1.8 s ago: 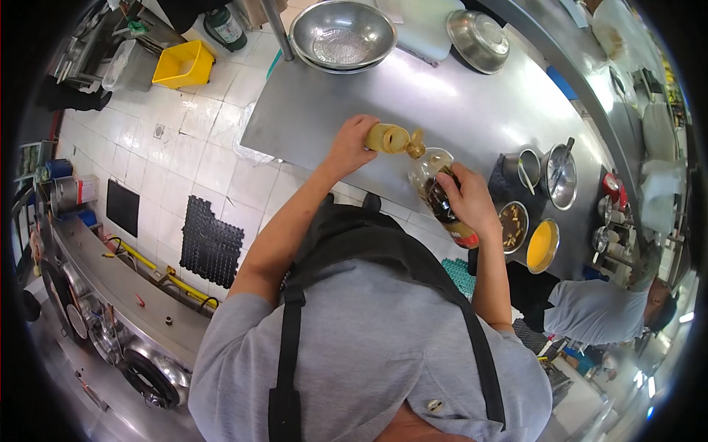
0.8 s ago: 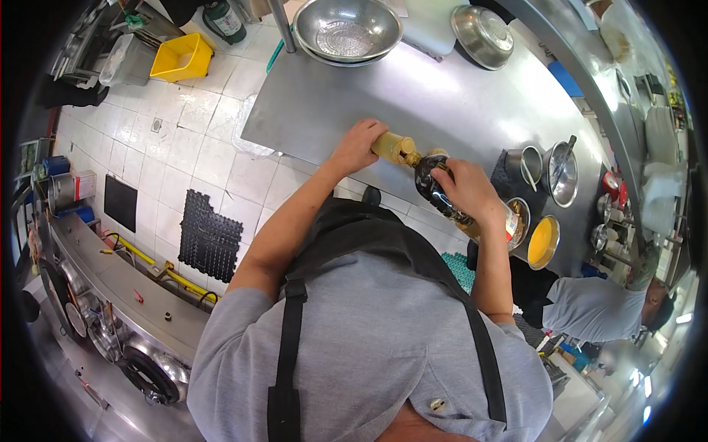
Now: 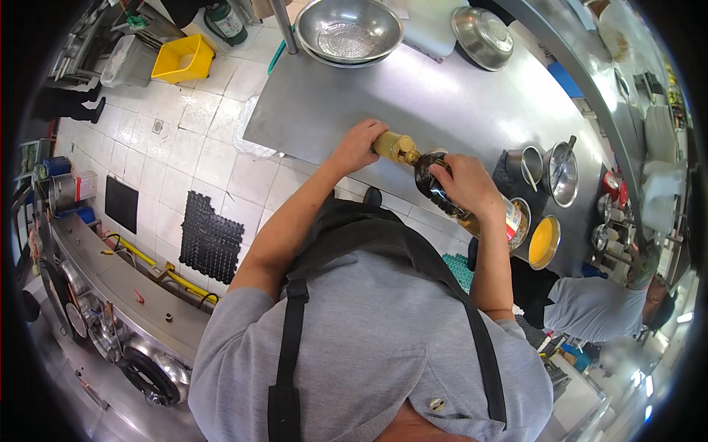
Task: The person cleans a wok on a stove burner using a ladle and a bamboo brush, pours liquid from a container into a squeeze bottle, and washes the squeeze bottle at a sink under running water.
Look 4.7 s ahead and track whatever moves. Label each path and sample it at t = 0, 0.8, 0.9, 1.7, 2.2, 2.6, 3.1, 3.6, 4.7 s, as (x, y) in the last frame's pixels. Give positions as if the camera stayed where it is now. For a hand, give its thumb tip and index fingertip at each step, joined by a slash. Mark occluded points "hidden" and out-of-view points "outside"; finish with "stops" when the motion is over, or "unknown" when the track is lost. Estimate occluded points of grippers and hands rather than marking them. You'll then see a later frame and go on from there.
translucent squeeze bottle: (391, 146) (390, 144) (390, 145) (371, 135) (360, 121) (360, 123) (359, 125) (359, 125) (357, 134)
large plastic sauce jug: (458, 193) (460, 193) (460, 193) (424, 184) (426, 118) (437, 101) (435, 101) (472, 262) hidden
left hand: (375, 152)/(386, 131) (376, 152)/(386, 130) (376, 153)/(386, 131) (374, 149)/(375, 124) (355, 138)/(352, 107) (455, 89)/(448, 71) (449, 68)/(440, 33) (332, 148)/(334, 112) (376, 144)/(362, 126)
right hand: (433, 166)/(447, 171) (434, 165)/(445, 169) (433, 165)/(445, 170) (421, 157)/(429, 165) (463, 114)/(453, 127) (439, 104)/(428, 104) (435, 105)/(432, 98) (472, 271)/(468, 258) (517, 235)/(518, 234)

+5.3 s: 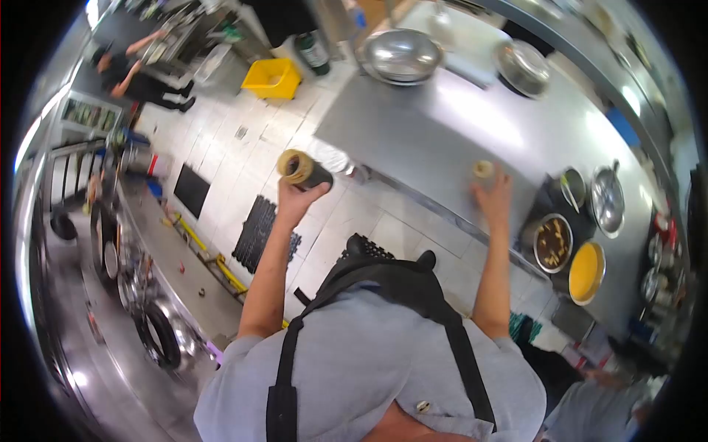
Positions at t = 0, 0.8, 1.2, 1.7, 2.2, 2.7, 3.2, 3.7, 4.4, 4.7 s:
translucent squeeze bottle: (305, 172) (217, 167) (205, 121) (221, 65) (271, 13) outside outside outside outside outside
squeeze bottle nozzle cap: (483, 170) (215, 140) hidden hidden hidden hidden outside outside outside outside
left hand: (328, 185)/(319, 169) (227, 171)/(222, 160) (212, 121)/(212, 117) (223, 71)/(229, 63) (268, 19)/(279, 12) outside outside outside outside outside/(522, 2)
right hand: (478, 183)/(496, 165) (206, 153)/(199, 135) (194, 104)/(188, 106) (216, 58)/(213, 54) (266, 0)/outside outside outside outside outside outside

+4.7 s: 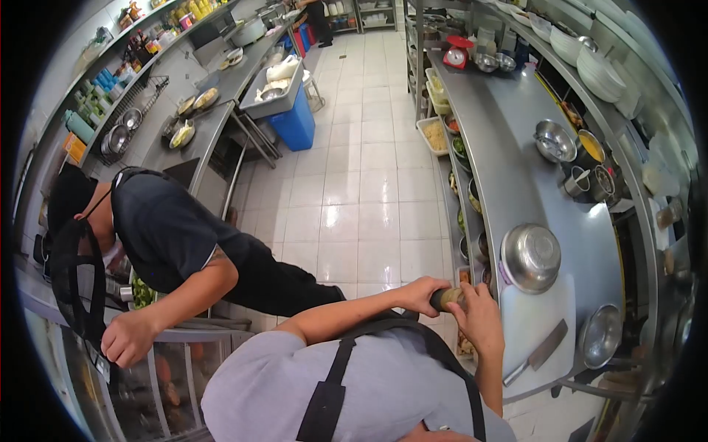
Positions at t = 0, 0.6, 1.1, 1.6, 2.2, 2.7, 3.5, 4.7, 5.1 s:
translucent squeeze bottle: (446, 298) (459, 258) (452, 227) (459, 225) (464, 219) (466, 216) (402, 148) (233, 115) (196, 127)
squeeze bottle nozzle cap: (462, 296) (472, 242) (465, 216) (475, 213) (480, 211) (482, 206) (407, 131) (226, 106) (190, 120)
left hand: (436, 313)/(448, 295) (443, 272)/(463, 261) (445, 253)/(468, 235) (447, 251)/(468, 237) (463, 243)/(479, 212) (465, 241)/(478, 212) (410, 170)/(416, 150) (247, 117)/(238, 118) (208, 127)/(202, 130)
right hand: (455, 313)/(464, 287) (455, 258)/(475, 227) (445, 216)/(461, 202) (451, 217)/(465, 202) (461, 206)/(476, 195) (463, 200)/(475, 189) (391, 137)/(395, 126) (224, 112)/(220, 112) (187, 125)/(185, 125)

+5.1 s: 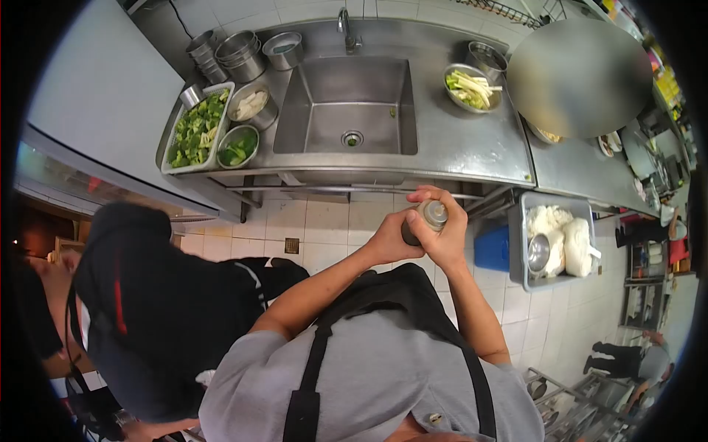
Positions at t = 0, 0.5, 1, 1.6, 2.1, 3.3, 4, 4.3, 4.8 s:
translucent squeeze bottle: (420, 224) (375, 107) (327, 77) (304, 94) (306, 88) (322, 83) (328, 86) (327, 86) (322, 81)
squeeze bottle nozzle cap: (434, 213) (379, 88) (326, 61) (309, 93) (311, 96) hidden (329, 96) (324, 95) (317, 93)
soapy green scouring pad: (283, 49) (283, 49) (283, 49) (283, 49) (283, 32) (309, 61) (325, 56) (305, 52) (307, 52)
left hand: (425, 249)/(427, 222) (393, 125)/(381, 110) (343, 89)/(333, 80) (296, 89)/(301, 89) (295, 83)/(308, 80) (315, 77)/(323, 77) (320, 76)/(328, 77) (315, 80)/(323, 80) (316, 73)/(325, 71)
right hand: (413, 212)/(420, 198) (366, 95)/(366, 86) (315, 67)/(316, 61) (285, 47)/(279, 40) (282, 38)/(281, 28) (314, 70)/(316, 66) (326, 67)/(332, 70) (310, 71)/(311, 63) (320, 85)/(311, 67)

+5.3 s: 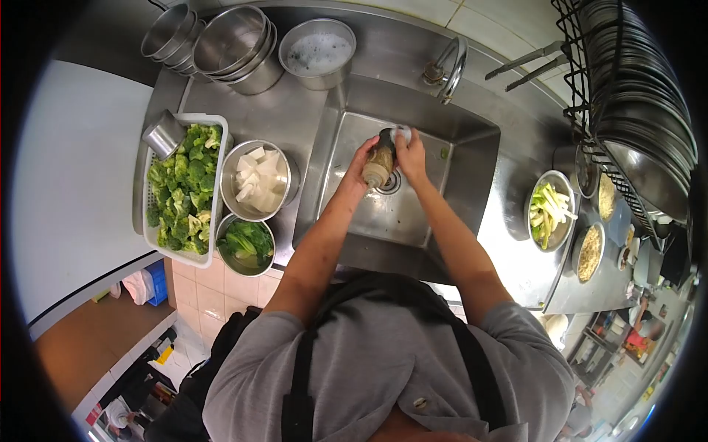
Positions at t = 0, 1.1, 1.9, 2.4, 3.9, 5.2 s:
translucent squeeze bottle: (381, 157) (365, 151) (420, 137) (422, 135) (410, 118) (371, 143)
squeeze bottle nozzle cap: (374, 177) (362, 175) (419, 163) (423, 158) (422, 141) (372, 124)
soapy green scouring pad: (402, 135) (321, 46) stops
left hand: (377, 138)/(388, 140) (355, 131)/(370, 134) (413, 111)/(426, 122) (419, 109)/(427, 115) (400, 97)/(412, 103) (400, 159)/(386, 130)
right hand: (397, 134)/(402, 128) (365, 56)/(355, 57) (458, 73)/(454, 71) (448, 88)/(445, 80) (421, 124)/(421, 108) (354, 132)/(364, 118)

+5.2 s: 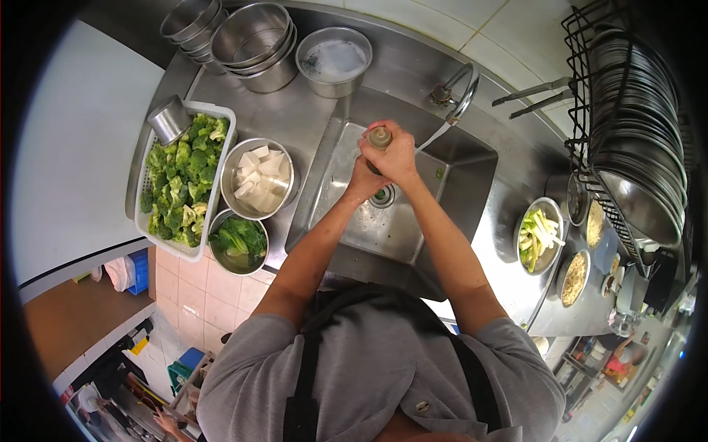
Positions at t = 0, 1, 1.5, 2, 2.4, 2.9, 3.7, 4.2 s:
translucent squeeze bottle: (376, 155) (424, 139) (424, 146) (411, 144) (439, 146) (413, 150) (403, 144) (405, 142)
squeeze bottle nozzle cap: (379, 137) hidden hidden hidden (448, 167) (419, 171) (408, 127) (394, 126)
left hand: (403, 173)/(391, 145) (422, 143)/(423, 119) (421, 124)/(425, 121) (406, 118)/(411, 125) (429, 113)/(434, 120) (402, 122)/(403, 121) (420, 165)/(415, 147) (418, 156)/(416, 139)
right hand: (363, 142)/(373, 130) (419, 149)/(417, 133) (420, 154)/(423, 141) (405, 156)/(416, 134) (451, 142)/(445, 137) (409, 137)/(421, 125) (392, 126)/(401, 121) (419, 147)/(418, 141)

